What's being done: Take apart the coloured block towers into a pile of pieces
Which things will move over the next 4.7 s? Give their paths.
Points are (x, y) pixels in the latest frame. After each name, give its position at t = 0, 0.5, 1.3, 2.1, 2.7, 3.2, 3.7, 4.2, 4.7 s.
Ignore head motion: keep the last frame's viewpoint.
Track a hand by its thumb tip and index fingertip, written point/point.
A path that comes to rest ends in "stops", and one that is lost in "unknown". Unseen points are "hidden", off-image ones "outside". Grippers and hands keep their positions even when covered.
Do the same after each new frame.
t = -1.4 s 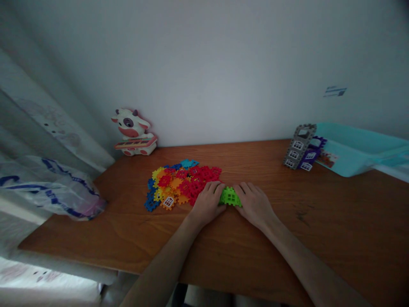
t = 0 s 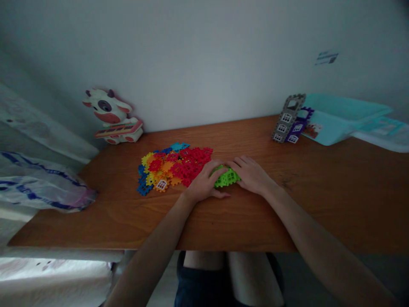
left hand: (229, 194)/(227, 168) (223, 183)/(221, 166) (225, 192)/(223, 166) (220, 177)/(218, 163) (219, 184)/(223, 162) (212, 181)/(215, 172) (217, 185)/(215, 178) (212, 181)/(214, 173) (214, 180)/(216, 170)
right hand: (237, 175)/(227, 165) (233, 178)/(222, 166) (227, 184)/(224, 166) (225, 189)/(221, 168) (224, 182)/(223, 167) (233, 180)/(228, 173) (226, 181)/(223, 173) (227, 179)/(226, 167) (220, 175)/(223, 175)

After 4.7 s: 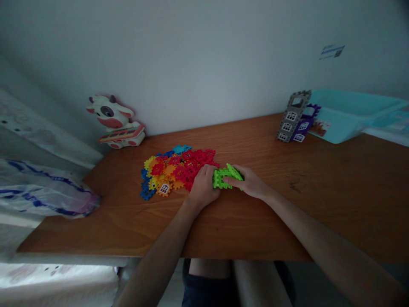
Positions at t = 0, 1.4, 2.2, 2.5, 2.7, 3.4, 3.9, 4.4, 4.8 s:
green block pieces: (225, 176) (227, 177) (224, 176) (225, 178) (222, 178) (212, 173) (224, 184) (227, 181) (228, 183)
left hand: (217, 183)/(219, 173) (216, 183)/(215, 178) (222, 167)/(220, 166) (232, 180)/(224, 167) (231, 182)/(221, 167) (220, 175)/(209, 160) (225, 179)/(226, 173) (217, 172)/(227, 173) (228, 179)/(232, 176)
right hand: (223, 179)/(226, 178) (228, 181)/(231, 176) (221, 185)/(226, 171) (224, 197)/(222, 169) (224, 193)/(220, 169) (230, 173)/(232, 168) (219, 202)/(218, 169) (224, 191)/(222, 169) (222, 191)/(216, 171)

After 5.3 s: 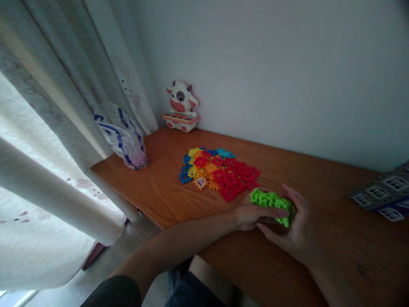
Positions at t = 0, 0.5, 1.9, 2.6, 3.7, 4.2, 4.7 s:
green block pieces: (271, 203) (222, 158) (221, 163) stops
grey block tower with white windows: (385, 188) (385, 188) (385, 188) (392, 185) (273, 191) (267, 191) (271, 193)
left hand: (288, 213)/(277, 196) (229, 162)/(222, 151) (273, 225)/(282, 219) (269, 219)/(273, 209) (258, 182)/(249, 173) (262, 183)/(253, 180) (256, 178)/(250, 187)
right hand: (261, 219)/(290, 190) (268, 209)/(278, 188) (291, 203)/(286, 199) outside (314, 202)/(306, 201) (298, 202)/(290, 200) unknown

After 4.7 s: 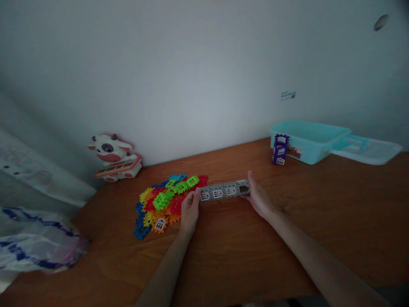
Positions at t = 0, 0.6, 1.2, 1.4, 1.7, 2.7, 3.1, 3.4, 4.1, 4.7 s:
grey block tower with white windows: (223, 191) (221, 194) (222, 193) (223, 193) (227, 190) (221, 193) (218, 193) (220, 196) stops
left hand: (198, 190)/(201, 199) (203, 193)/(206, 194) (202, 192)/(206, 192) (203, 192)/(206, 193) (207, 196)/(211, 195) (200, 190)/(207, 194) (199, 189)/(203, 195) (201, 192)/(205, 198) (205, 196)/(210, 197) (214, 202)/(215, 199)

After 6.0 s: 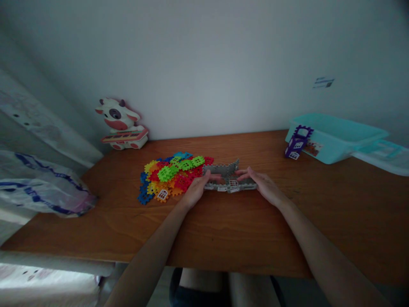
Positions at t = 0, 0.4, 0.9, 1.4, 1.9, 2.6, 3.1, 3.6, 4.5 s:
grey block tower with white windows: (227, 178) (233, 184) (236, 188) (240, 189) (242, 193) (243, 200) stops
left hand: (210, 172)/(222, 179) (225, 192)/(231, 185) (229, 200)/(236, 183) (229, 201)/(235, 180) (230, 205)/(237, 182) (233, 210)/(234, 188) (233, 213)/(236, 192) (234, 217)/(236, 197) (228, 196)/(232, 187)
right hand: (247, 170)/(238, 181) (243, 182)/(241, 180) (238, 189)/(245, 187) (242, 177)/(250, 182) (249, 172)/(247, 170) (245, 178)/(242, 174) (241, 179)/(239, 177) stops

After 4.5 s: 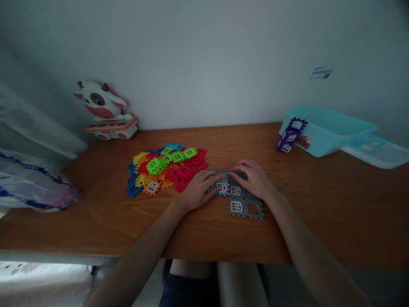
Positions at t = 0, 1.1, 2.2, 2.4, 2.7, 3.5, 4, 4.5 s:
grey block tower with white windows: (232, 193) (227, 182) (226, 184) stops
left hand: (219, 188)/(224, 179) (228, 192)/(230, 189) (218, 187)/(215, 170) (218, 189)/(216, 171) (219, 190)/(216, 169) (221, 198)/(217, 181) (221, 197)/(218, 178) (221, 195)/(217, 178)
right hand: (231, 173)/(231, 172) (234, 191)/(232, 183) (228, 183)/(229, 168) (228, 185)/(230, 171) (228, 186)/(230, 174) (227, 195)/(230, 183) (226, 195)/(224, 178) (226, 192)/(225, 177)

